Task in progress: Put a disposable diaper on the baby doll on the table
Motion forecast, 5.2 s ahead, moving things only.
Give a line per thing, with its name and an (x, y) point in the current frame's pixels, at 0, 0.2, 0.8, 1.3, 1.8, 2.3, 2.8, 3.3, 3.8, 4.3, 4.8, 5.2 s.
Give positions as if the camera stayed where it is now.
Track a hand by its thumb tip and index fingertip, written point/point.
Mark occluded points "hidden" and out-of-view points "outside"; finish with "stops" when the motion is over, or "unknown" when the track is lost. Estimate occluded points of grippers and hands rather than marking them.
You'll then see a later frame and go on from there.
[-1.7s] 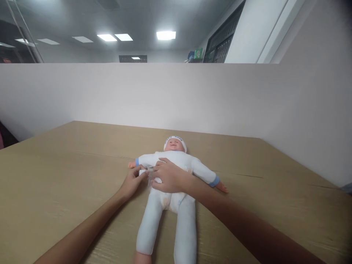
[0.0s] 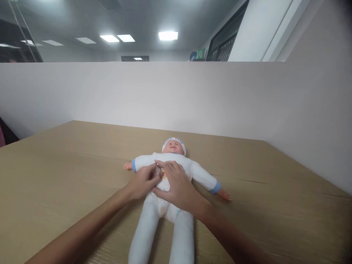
left hand: (164, 172)/(157, 178) (166, 176)/(158, 180) (166, 176)/(164, 175) (166, 177)/(164, 171) (153, 193)/(163, 176) (154, 196)/(166, 177) (145, 183)/(154, 169) (157, 228)/(157, 229) (159, 218)/(156, 210) (166, 216)/(160, 217) (163, 217)/(158, 207) (164, 217)/(159, 217)
right hand: (155, 187)/(154, 163) (155, 187)/(154, 163) (167, 170)/(160, 161) (169, 170)/(163, 163) (197, 198)/(190, 179) (189, 201)/(180, 181) (203, 191)/(198, 181) (172, 254)/(173, 263) (182, 234)/(178, 212) (181, 231)/(174, 217) (181, 228)/(177, 217) (183, 228)/(176, 222)

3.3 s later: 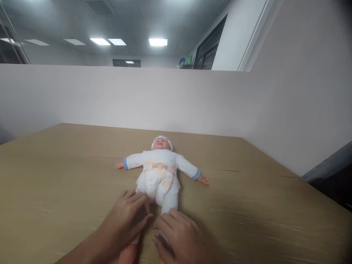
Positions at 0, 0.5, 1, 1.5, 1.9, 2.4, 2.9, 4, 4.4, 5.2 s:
left hand: (147, 213)/(146, 214) (149, 205)/(146, 199) (154, 203)/(149, 204) (152, 204)/(147, 197) (153, 204)/(149, 205) (151, 199)/(147, 203) (155, 202)/(145, 194) (153, 206)/(146, 206) (151, 206)/(145, 201) unknown
right hand: (158, 229)/(159, 236) (168, 215)/(164, 198) (167, 214)/(161, 203) (167, 211)/(164, 202) (169, 212)/(163, 207) (170, 212)/(165, 202) (166, 205)/(171, 201) (162, 209)/(166, 215) (165, 207)/(165, 212) (163, 203)/(162, 206)

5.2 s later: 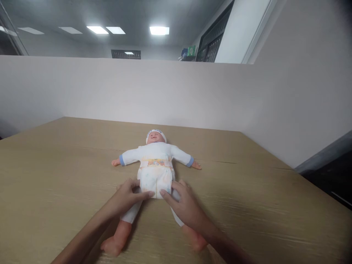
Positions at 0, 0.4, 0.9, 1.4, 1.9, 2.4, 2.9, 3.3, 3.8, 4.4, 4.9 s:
right hand: (163, 189)/(162, 192) (164, 183)/(162, 187) (161, 188)/(164, 190) (161, 197)/(159, 194) (166, 202)/(165, 199) (164, 197)/(165, 197) (165, 189)/(162, 191) (165, 186)/(163, 188) (163, 199)/(165, 194) (166, 204)/(168, 199) (166, 200)/(168, 198)

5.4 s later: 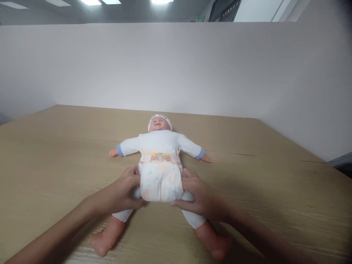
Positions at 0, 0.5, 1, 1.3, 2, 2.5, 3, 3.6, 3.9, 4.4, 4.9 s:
left hand: (143, 202)/(149, 196) (148, 200)/(149, 193) (152, 200)/(148, 198) (153, 196)/(154, 192) (150, 181)/(149, 191) (147, 169)/(139, 187) (147, 170)/(138, 185) (153, 194)/(153, 188) (155, 199)/(151, 192) (154, 194)/(154, 189) (154, 189)/(153, 187)
right hand: (172, 203)/(171, 198) (169, 203)/(168, 197) (169, 199)/(165, 191) (169, 196)/(166, 190) (170, 190)/(165, 185) (178, 174)/(180, 193) (177, 175)/(182, 194) (166, 196)/(165, 184) (166, 197)/(165, 193) (166, 194)/(162, 186) (167, 197)/(164, 187)

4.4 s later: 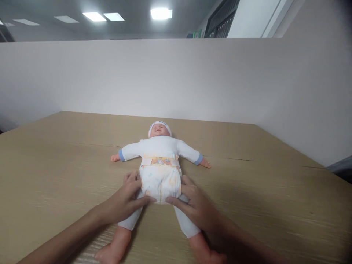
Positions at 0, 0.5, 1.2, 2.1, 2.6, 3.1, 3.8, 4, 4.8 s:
left hand: (154, 199)/(154, 194) (154, 194)/(153, 192) (148, 178)/(148, 191) (145, 172)/(148, 181) (155, 205)/(152, 195) unknown
right hand: (166, 199)/(162, 191) (167, 202)/(164, 192) (168, 190)/(166, 191) (177, 178)/(175, 196) (165, 206)/(167, 193) (167, 201)/(164, 185) (180, 183)/(182, 184) (185, 179)/(189, 177) (186, 154)/(185, 148)

